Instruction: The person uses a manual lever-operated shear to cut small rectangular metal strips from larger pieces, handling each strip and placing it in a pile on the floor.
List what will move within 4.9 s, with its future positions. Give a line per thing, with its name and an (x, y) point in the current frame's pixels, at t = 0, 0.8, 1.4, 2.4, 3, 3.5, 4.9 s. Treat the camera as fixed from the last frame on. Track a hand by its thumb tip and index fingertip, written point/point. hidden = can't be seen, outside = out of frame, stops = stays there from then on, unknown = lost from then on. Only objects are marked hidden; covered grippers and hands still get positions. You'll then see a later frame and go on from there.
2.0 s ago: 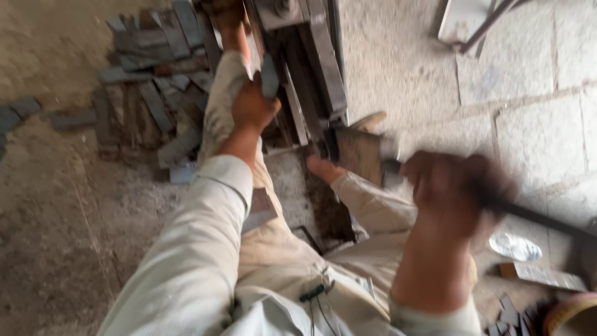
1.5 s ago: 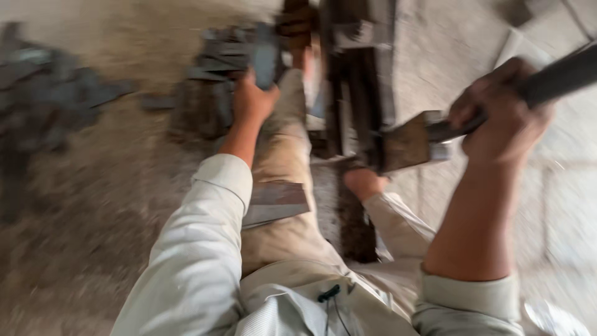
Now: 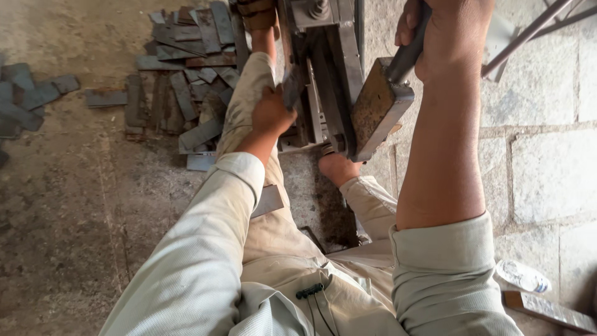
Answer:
shear lever handle: (409, 51) (435, 100) (457, 141) (414, 45) (454, 89) (454, 183) (428, 61)
rusty grey metal strip: (292, 89) (290, 74) (283, 82) (290, 72) (291, 72) (282, 74) hidden
grey metal strip: (265, 201) (265, 201) (265, 201) (265, 201) (265, 201) (265, 201) (291, 145)
left hand: (294, 110)/(280, 84) (295, 94)/(278, 66) (284, 96)/(279, 88) (295, 87)/(280, 61) (297, 87)/(283, 60) (283, 87)/(265, 61) (275, 171)/(267, 139)

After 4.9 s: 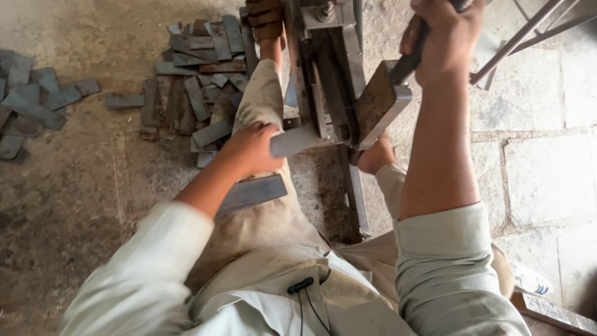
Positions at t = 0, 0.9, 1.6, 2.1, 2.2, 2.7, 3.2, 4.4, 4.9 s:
shear lever handle: (417, 49) (403, 40) (413, 53) (450, 111) (444, 76) (425, 47) (426, 34) (413, 37) (457, 112)
grey metal strip: (293, 142) (291, 83) (292, 77) (290, 87) (287, 87) (280, 91) (290, 85) (294, 81) (296, 88)
left hand: (278, 162)/(271, 133) (297, 100)/(281, 77) (298, 96)/(281, 76) (296, 97)/(283, 86) (292, 99)/(285, 94) (272, 94)/(273, 85) (294, 104)/(285, 89) (296, 100)/(292, 86) (299, 107)/(290, 90)
right hand: (425, 2)/outside outside (432, 18)/(429, 30) (447, 95)/(441, 111) (432, 66)/(438, 80) (410, 9)/(424, 20) outside/(417, 12) outside/(412, 9) (434, 96)/(445, 108)

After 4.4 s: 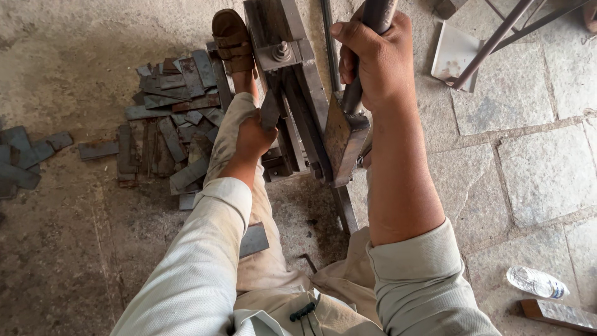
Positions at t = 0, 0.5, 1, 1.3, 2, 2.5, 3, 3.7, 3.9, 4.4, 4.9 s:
shear lever handle: (361, 70) (413, 142) (406, 126) (420, 193) (404, 138) (389, 103) (386, 94) (346, 83) (351, 82) (350, 83) (372, 90)
blue-grey metal strip: (251, 240) (251, 240) (251, 240) (251, 240) (251, 240) (223, 234) (271, 137) (265, 113) (266, 111) (266, 113) (264, 109)
left hand: (273, 127)/(268, 114) (279, 133)/(268, 118) (279, 135)/(262, 118) (278, 133)/(262, 116) (140, 169)/(111, 168) (207, 261)/(197, 238) (272, 159)/(261, 133) (270, 134)/(254, 107) stops
right hand: (339, 28)/(355, 44) (389, 127)/(402, 139) (386, 121)/(396, 134) (399, 179)/(401, 190) (399, 119)/(402, 128) (374, 94)/(383, 99) (359, 79)/(373, 88) (333, 26)/(334, 38) (341, 25)/(339, 37) (349, 26)/(347, 39) (370, 72)/(372, 76)

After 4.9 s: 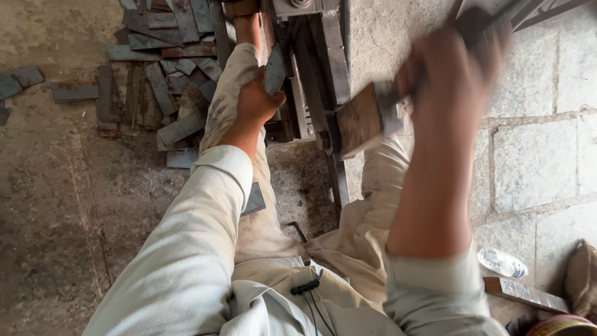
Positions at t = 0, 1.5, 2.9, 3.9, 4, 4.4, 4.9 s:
shear lever handle: (434, 67) (418, 58) (444, 75) (448, 95) (451, 90) (432, 83) (423, 73)
blue-grey metal strip: (253, 200) (253, 200) (238, 239) (285, 159) (295, 131) (283, 84) (283, 81)
left hand: (280, 98)/(266, 68) (257, 77)/(266, 83) (228, 230)/(222, 199) (267, 176)/(264, 146) (281, 149)/(273, 129) (285, 106)/(268, 82) (285, 103)/(266, 77)
right hand: (436, 45)/(439, 51) outside/(418, 13) (448, 39)/(446, 40) (448, 62)/(456, 72) (447, 57)/(454, 68) (435, 33)/(440, 43) (433, 8)/(430, 22)

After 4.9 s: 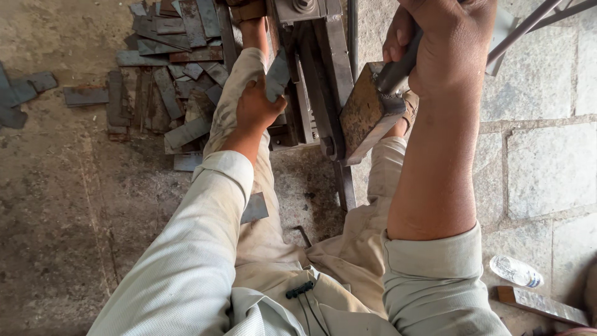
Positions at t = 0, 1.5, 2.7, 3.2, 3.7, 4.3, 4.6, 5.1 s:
shear lever handle: (406, 58) (462, 219) (399, 46) (411, 59) (456, 177) (417, 78) (418, 86) (398, 82)
blue-grey metal strip: (276, 77) (279, 88) (274, 81) (272, 79) (243, 90) hidden hidden hidden
grey metal strip: (254, 208) (254, 208) (254, 208) (254, 208) (254, 208) (232, 235) (232, 229) (274, 149)
left hand: (282, 100)/(262, 74) (284, 108)/(268, 98) (262, 90)/(265, 85) (263, 88)/(263, 80) (238, 84)/(238, 76) (221, 259)/(218, 221) (219, 247)/(214, 217) (263, 156)/(262, 149)
right hand: outside/(409, 3) (435, 201)/(434, 209) outside (410, 24)/(418, 36) (433, 156)/(437, 169) (399, 36)/(410, 57) (406, 34)/(411, 58) (393, 18)/(389, 36)

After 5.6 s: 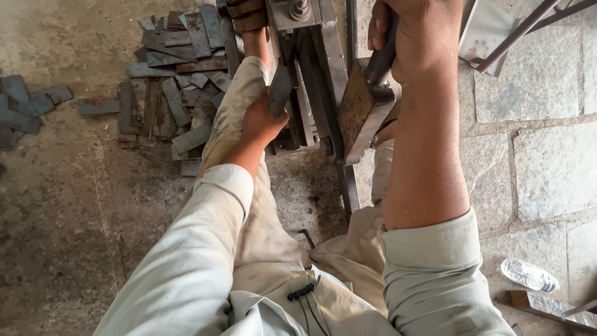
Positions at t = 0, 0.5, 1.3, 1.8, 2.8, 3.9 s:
shear lever handle: (384, 49) (385, 50) (402, 52) (408, 49) (389, 54) (385, 54)
grey metal strip: (280, 90) (277, 83) (257, 120) (248, 112) (283, 84) (285, 84)
left hand: (283, 109)/(272, 87) (284, 104)/(270, 84) (252, 115)/(265, 125) (237, 108)/(255, 92) (287, 108)/(271, 72) (287, 106)/(272, 71)
right hand: outside/(385, 3) outside/(386, 6) outside/(402, 10) (396, 4)/(405, 19) outside/(391, 10) outside/(393, 10)

